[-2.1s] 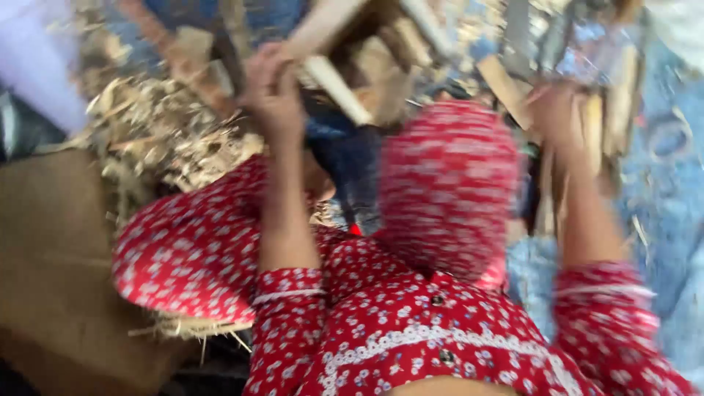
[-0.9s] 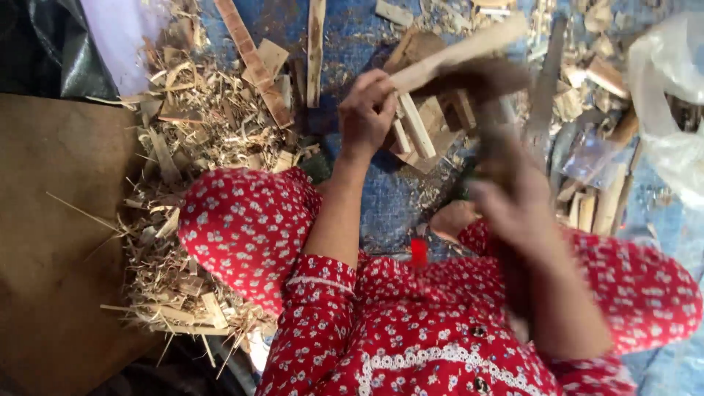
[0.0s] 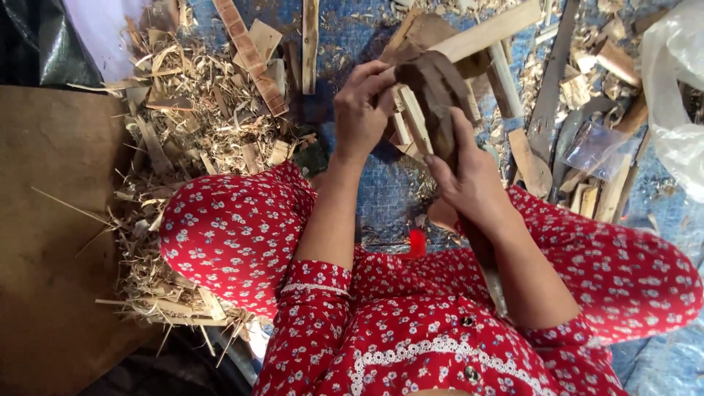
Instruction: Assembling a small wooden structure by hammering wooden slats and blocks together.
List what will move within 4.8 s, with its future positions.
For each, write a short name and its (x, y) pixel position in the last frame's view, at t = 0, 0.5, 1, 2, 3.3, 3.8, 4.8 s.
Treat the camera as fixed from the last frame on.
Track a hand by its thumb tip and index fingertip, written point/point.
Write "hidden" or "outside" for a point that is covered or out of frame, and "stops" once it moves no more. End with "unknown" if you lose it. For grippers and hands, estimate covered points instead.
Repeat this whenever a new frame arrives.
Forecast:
claw hammer with wooden handle: (449, 148) (465, 141) (449, 146) (449, 138) (453, 140) (448, 141) (447, 139)
left hand: (395, 85)/(396, 73) (392, 85)/(394, 80) (400, 82)/(399, 70) (397, 79)/(399, 70) (404, 112)/(398, 74) (396, 93)/(381, 62) (396, 90)/(392, 70)
right hand: (433, 161)/(452, 109) (447, 164)/(469, 117) (435, 161)/(456, 109) (436, 155)/(451, 99) (438, 156)/(457, 105) (434, 154)/(453, 106) (434, 156)/(450, 106)

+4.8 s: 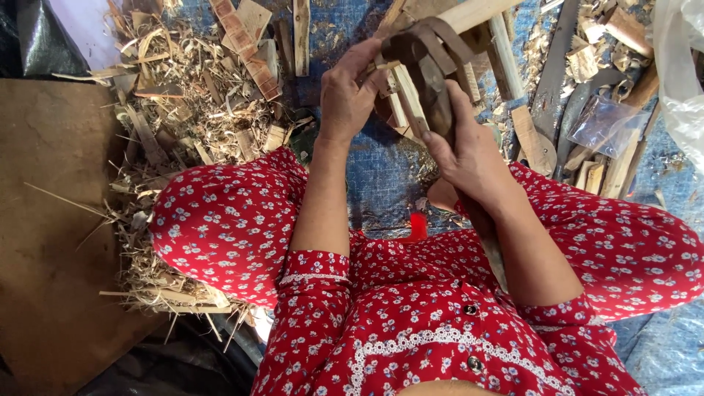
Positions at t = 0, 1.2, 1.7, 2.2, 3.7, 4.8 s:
claw hammer with wooden handle: (443, 119) (463, 117) (462, 113) (457, 114) (449, 130) (451, 125)
left hand: (390, 68)/(385, 46) (383, 73)/(377, 41) (383, 48)/(382, 53) (390, 61)/(385, 56) (382, 80)/(385, 76) (381, 83)/(385, 67)
right hand: (430, 137)/(446, 82) (452, 132)/(471, 78) (449, 127)/(469, 75) (446, 134)/(466, 80) (436, 149)/(456, 87) (430, 148)/(450, 84)

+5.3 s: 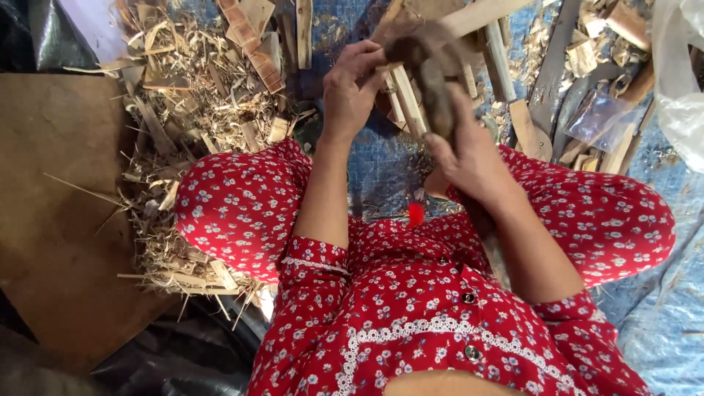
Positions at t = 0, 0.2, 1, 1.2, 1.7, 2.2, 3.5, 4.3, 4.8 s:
claw hammer with wooden handle: (444, 121) (452, 120) (451, 115) (451, 115) (451, 111) (458, 116) (457, 115) (460, 112) (463, 114)
left hand: (390, 71)/(392, 57) (384, 73)/(388, 60) (380, 78)/(388, 63) (379, 75)/(389, 62) (373, 87)/(373, 62) (392, 92)/(367, 63) (383, 62)/(384, 61) (381, 63)/(382, 65) (382, 54)/(384, 59)
right hand: (428, 140)/(443, 84) (435, 137)/(448, 84) (440, 133)/(459, 81) (441, 132)/(461, 83) (444, 131)/(465, 81) (445, 131)/(467, 82) (446, 131)/(465, 80) (448, 131)/(468, 80) (452, 131)/(473, 79)

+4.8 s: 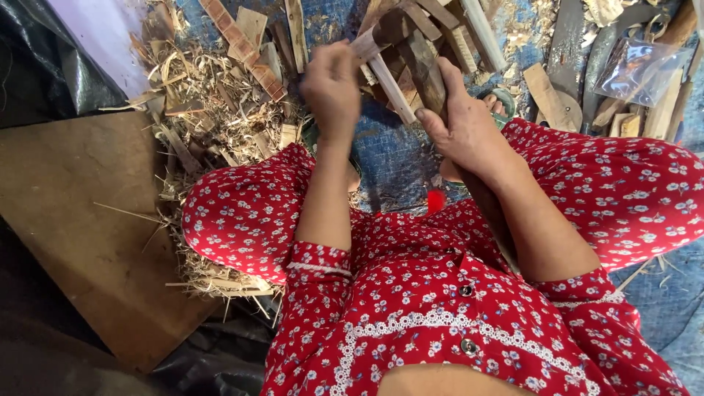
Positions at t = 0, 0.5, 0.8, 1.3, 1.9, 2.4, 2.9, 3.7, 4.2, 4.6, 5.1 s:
claw hammer with wooden handle: (436, 95) (437, 94) (434, 93) (433, 94) (414, 110) (417, 109) (415, 112) (425, 106) (440, 90) (440, 95) (430, 101)
small wooden slat frame: (424, 37) (425, 39) (423, 40) (422, 43) (413, 43) (405, 47) (410, 53) (407, 47) (413, 49) (408, 56) (413, 51)
left hand: (346, 48)/(350, 53) (352, 59)/(354, 57) (354, 57)/(354, 58) (363, 61)/(359, 58) (361, 59)/(358, 55) (364, 61)/(358, 57) (367, 65)/(363, 55) (363, 67)/(355, 48) (378, 78)/(347, 42) (360, 77)/(343, 53) (366, 73)/(351, 39)
right hand: (427, 114)/(440, 57) (429, 113)/(441, 56) (428, 115)/(439, 58) (426, 115)/(437, 59) (409, 133)/(415, 73) (411, 137)/(419, 74) (408, 135)/(409, 79) (416, 129)/(432, 72) (419, 104)/(450, 49) (425, 112)/(446, 56) (415, 123)/(436, 69)

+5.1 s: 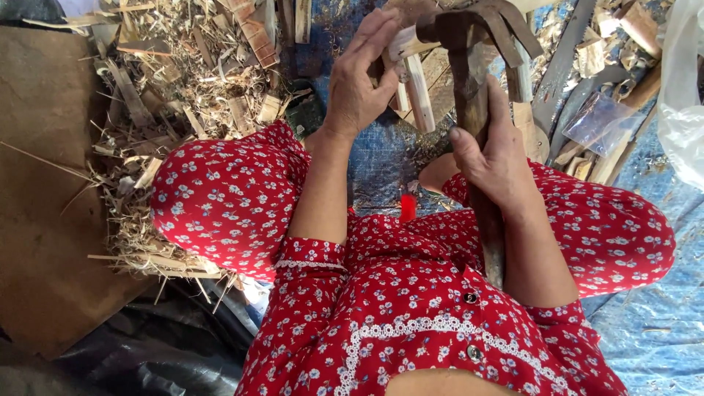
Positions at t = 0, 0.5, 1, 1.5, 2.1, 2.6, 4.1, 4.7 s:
left hand: (397, 63)/(397, 21) (397, 51)/(401, 35) (407, 53)/(401, 22) (408, 48)/(403, 23) (405, 51)/(404, 38) (391, 56)/(395, 40) (402, 53)/(406, 44) (388, 57)/(384, 19)
right hand: (453, 132)/(487, 79) (450, 132)/(486, 78) (452, 126)/(480, 70) (451, 124)/(479, 70) (448, 126)/(473, 71) (449, 125)/(476, 72) (458, 131)/(489, 75) (456, 123)/(484, 66)

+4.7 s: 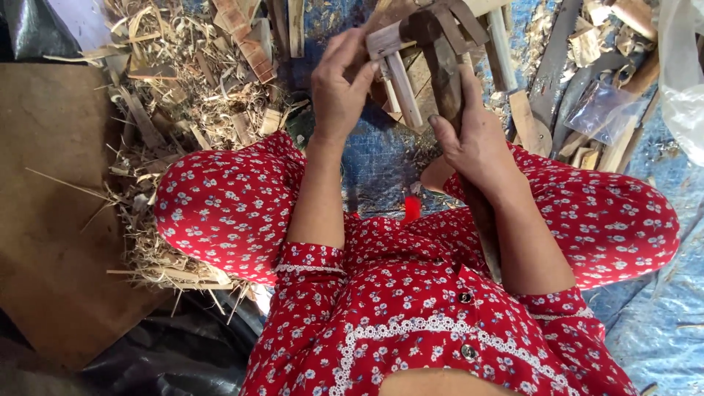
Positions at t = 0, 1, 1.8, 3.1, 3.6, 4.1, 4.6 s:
left hand: (372, 63)/(363, 28) (384, 52)/(385, 48) (383, 43)/(385, 26) (388, 44)/(386, 26) (387, 44)/(385, 30) (384, 47)/(382, 33) (384, 49)/(381, 32)

